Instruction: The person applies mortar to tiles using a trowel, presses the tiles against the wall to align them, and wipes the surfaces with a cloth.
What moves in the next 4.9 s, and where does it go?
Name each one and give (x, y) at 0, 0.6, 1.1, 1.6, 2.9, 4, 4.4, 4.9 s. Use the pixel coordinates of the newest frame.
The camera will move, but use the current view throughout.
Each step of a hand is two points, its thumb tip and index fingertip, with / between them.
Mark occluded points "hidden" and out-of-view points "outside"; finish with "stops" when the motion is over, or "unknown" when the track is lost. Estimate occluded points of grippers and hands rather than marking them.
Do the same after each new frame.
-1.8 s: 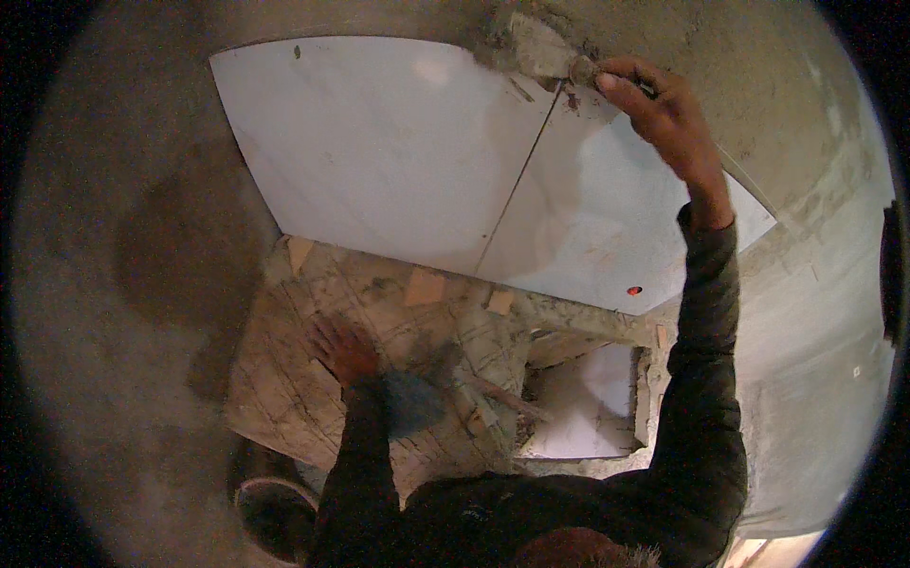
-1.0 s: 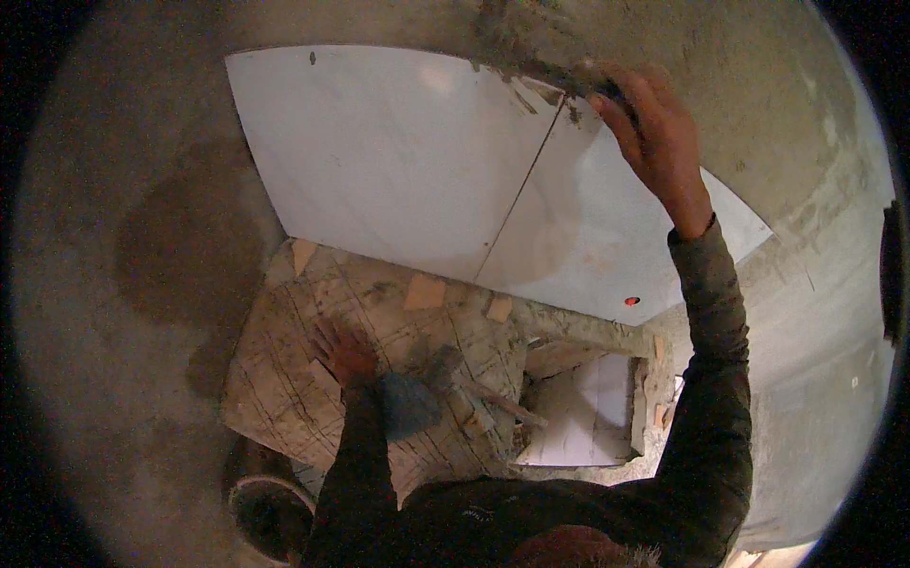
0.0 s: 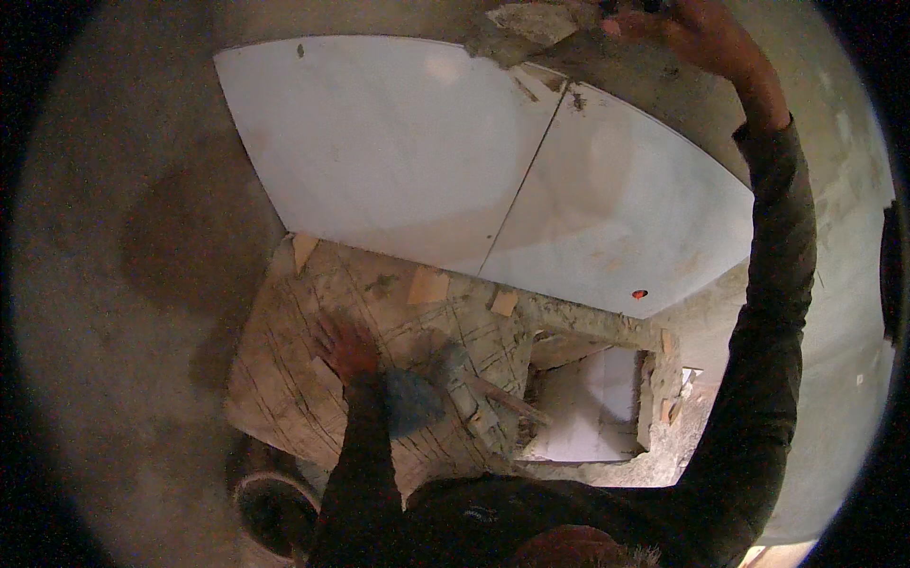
small metal trowel with dark handle: (557, 20) (606, 41) (532, 46) (565, 9) hidden hidden (491, 44) (627, 29)
right hand: (621, 16)/outside (678, 86)/(664, 53) (597, 74)/(578, 41) (640, 33)/(627, 6) outside outside (523, 109)/(535, 70) (681, 27)/(673, 3)

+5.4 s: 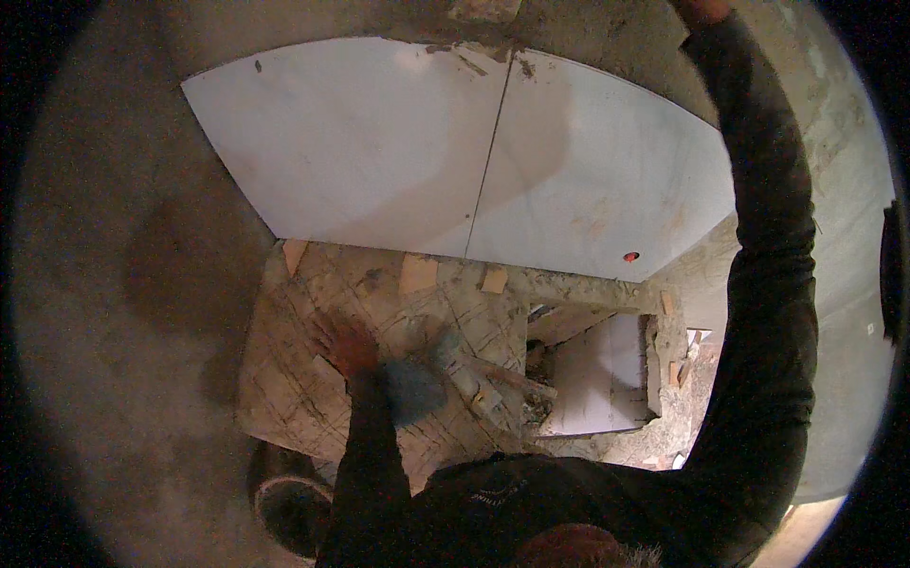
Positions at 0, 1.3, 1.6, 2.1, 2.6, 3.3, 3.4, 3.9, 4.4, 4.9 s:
small metal trowel with dark handle: (491, 9) outside (551, 100) (475, 40) outside outside (478, 0) outside (554, 8) (589, 32)
right hand: outside (627, 21)/outside (624, 132)/(610, 115) (562, 63)/(538, 37) outside outside outside outside (614, 17)/outside (638, 77)/(637, 52)

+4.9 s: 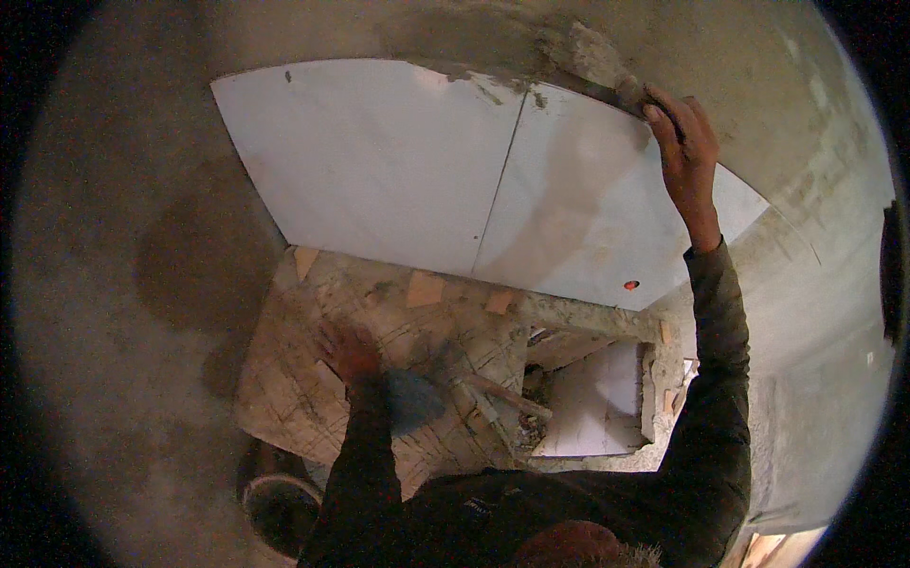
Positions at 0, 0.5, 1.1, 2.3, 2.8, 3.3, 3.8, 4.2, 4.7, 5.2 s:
small metal trowel with dark handle: (609, 68) (613, 80) (592, 57) (579, 57) (579, 92) (578, 126) (517, 110) (502, 35) hidden hidden
right hand: (651, 113)/(652, 89) (659, 115)/(655, 90) (646, 29)/(635, 15) (632, 8)/outside (682, 26)/(675, 13) (619, 168)/(629, 151) (558, 152)/(565, 136) (551, 72)/(557, 60) (629, 14)/outside outside

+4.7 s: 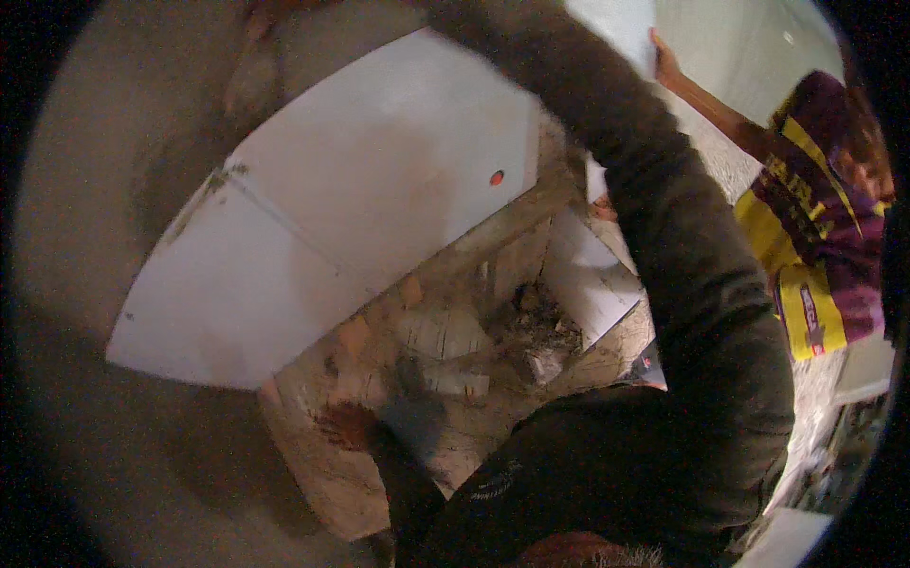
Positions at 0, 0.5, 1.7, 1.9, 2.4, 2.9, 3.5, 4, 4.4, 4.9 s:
small metal trowel with dark handle: hidden hidden (120, 104) (129, 66) (85, 139) (127, 194) (104, 232) (152, 160) (78, 318) (87, 316)
right hand: (232, 34)/(225, 21) (143, 93)/(144, 75) (133, 134)/(136, 88) (125, 115)/(130, 59) (83, 156)/(73, 97) unknown

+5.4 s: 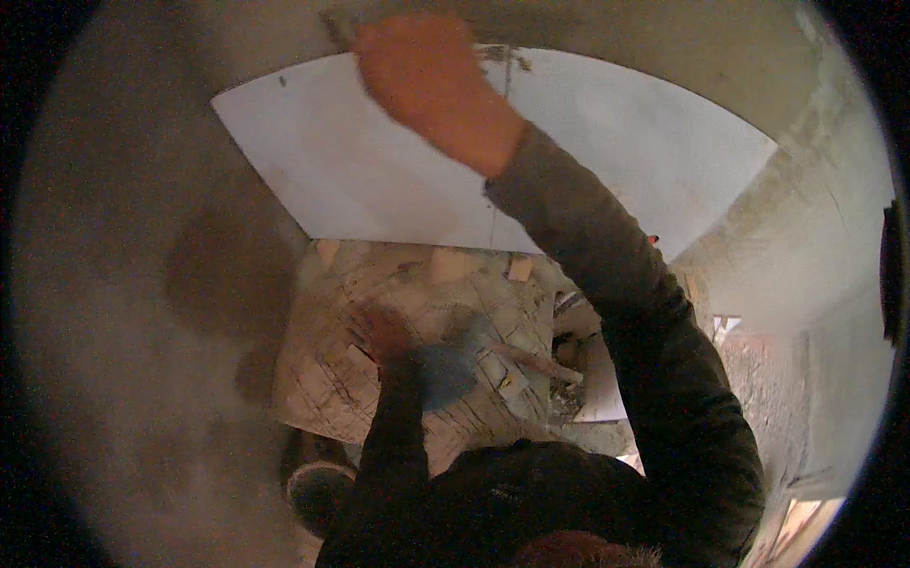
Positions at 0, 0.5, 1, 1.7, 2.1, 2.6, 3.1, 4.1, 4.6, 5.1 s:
small metal trowel with dark handle: (346, 31) (590, 49) (695, 90) (462, 323) (351, 478) (364, 482) (369, 454) (392, 504) (370, 501) (357, 389)
wooden-handled mortar tool: hidden hidden hidden (350, 543) (350, 543) (350, 543) (340, 542) outside outside (304, 522)
left hand: (390, 312)/(366, 301) (385, 314)/(370, 304) (386, 305)/(366, 295) (467, 432)/(465, 417) (429, 498)/(423, 496) (392, 491)/(366, 503) (353, 535)/(336, 540) outside/(264, 561) outside/(260, 562) (300, 520)/(294, 512)
right hand: (365, 61)/(372, 58) (622, 71)/(623, 60) (720, 126)/(720, 117) (505, 341)/(504, 322) (376, 465)/(371, 453) (391, 474)/(380, 466) (408, 447)/(403, 439) (415, 492)/(388, 486) (366, 484)/(379, 492) (382, 425)/(375, 405)

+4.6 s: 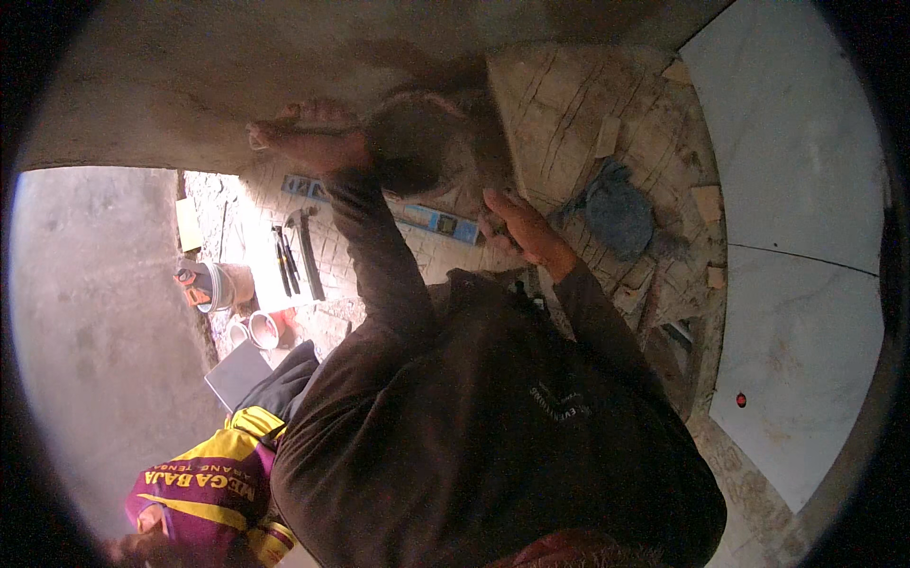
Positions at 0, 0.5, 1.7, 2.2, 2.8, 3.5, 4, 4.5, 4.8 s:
small metal trowel with dark handle: (476, 202) (592, 143) (556, 137) stops
blue cloth: (617, 213) (617, 213) (735, 268) (832, 398) (855, 116) (813, 471) (877, 301) (861, 323) (850, 305)
wooden-handled mortar tool: (282, 133) (382, 134) (385, 195) stops
left hand: (252, 137)/(290, 113) (367, 127)/(370, 116) (418, 257)/(422, 256) (519, 179)/(514, 168) (566, 216)/(574, 187) (566, 212)/(572, 185) (557, 218)/(566, 192) stops
right hand: (489, 188)/(475, 203) (556, 180)/(566, 163) (753, 285)/(764, 280) (831, 375)/(839, 404) unknown

